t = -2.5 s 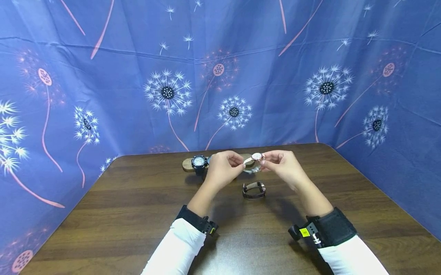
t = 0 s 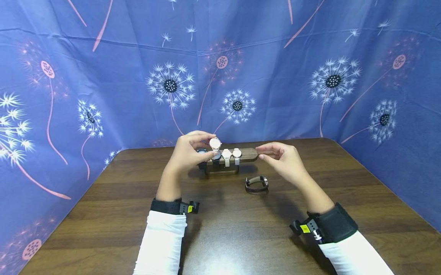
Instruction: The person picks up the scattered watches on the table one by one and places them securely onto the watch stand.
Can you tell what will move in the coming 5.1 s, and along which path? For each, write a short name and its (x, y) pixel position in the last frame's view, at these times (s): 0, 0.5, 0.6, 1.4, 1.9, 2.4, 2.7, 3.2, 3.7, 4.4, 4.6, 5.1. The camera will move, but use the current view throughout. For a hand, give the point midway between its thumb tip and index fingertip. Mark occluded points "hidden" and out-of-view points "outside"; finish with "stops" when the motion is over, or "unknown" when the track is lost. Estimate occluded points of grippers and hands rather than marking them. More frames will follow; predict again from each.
watch with white strap: (215, 144) (183, 143) (181, 145) (186, 156) (186, 157) (187, 157) stops
left hand: (220, 146) (187, 143) (184, 145) (188, 156) (190, 158) (191, 158) (192, 158) (195, 157) (195, 157) (206, 149) (219, 154) (253, 178)
right hand: (263, 154) (271, 150) (271, 150) (271, 158) (266, 154) (264, 156) (263, 156) (263, 156) (265, 157) (268, 159) (269, 160) (276, 160)

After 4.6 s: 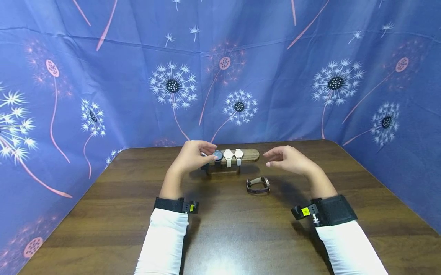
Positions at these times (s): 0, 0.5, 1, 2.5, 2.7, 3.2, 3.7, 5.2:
watch with dark brown strap: (258, 186) (258, 186) (262, 186) (260, 142) (261, 141) (261, 141) (268, 140) (271, 154)
left hand: (221, 154) (255, 179) (258, 192) (256, 152) (258, 150) (257, 150) (226, 137) (188, 158)
right hand: (271, 161) (278, 161) (278, 160) (271, 143) (268, 142) (268, 141) (275, 141) (278, 153)

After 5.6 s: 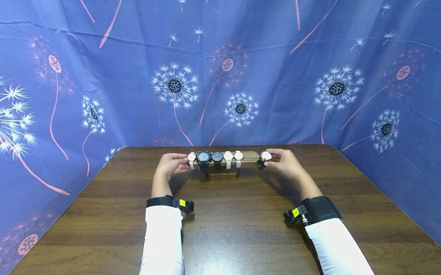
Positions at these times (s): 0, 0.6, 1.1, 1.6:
watch with dark brown strap: (265, 158) (257, 158) (254, 157) (252, 157)
right hand: (270, 158) (262, 157) (259, 157) (256, 157)

